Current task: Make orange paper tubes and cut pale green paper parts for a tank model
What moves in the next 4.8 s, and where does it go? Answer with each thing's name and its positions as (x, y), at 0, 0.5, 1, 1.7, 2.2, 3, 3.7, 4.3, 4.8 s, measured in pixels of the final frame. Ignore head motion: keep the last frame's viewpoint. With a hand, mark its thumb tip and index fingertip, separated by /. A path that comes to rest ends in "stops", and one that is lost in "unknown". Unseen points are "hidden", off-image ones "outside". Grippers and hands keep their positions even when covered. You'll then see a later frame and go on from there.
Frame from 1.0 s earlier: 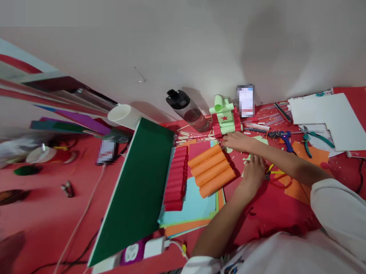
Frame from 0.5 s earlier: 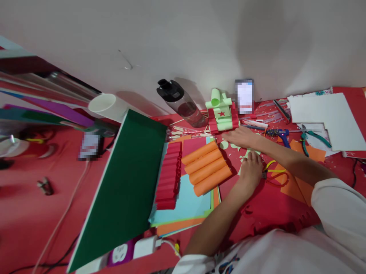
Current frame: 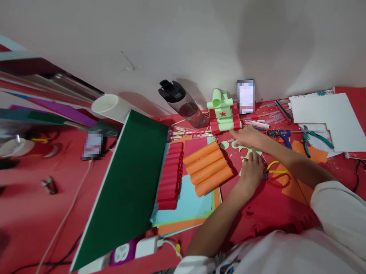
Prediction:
pale green pen: hidden (276, 137) (274, 141) (270, 149) stops
left hand: (260, 165)/(259, 156) (258, 165)/(258, 156) (256, 163)/(258, 154) (256, 160)/(258, 154) (252, 161)/(258, 154) (254, 160)/(257, 154) (248, 161)/(258, 154) (248, 154)/(256, 153) (249, 153)/(256, 152)
right hand: (235, 143)/(232, 132) (271, 136)/(266, 137) (267, 141)/(259, 140) (261, 148)/(261, 148) (261, 149)/(259, 150) (261, 150)/(261, 151) (261, 152)/(262, 152) stops

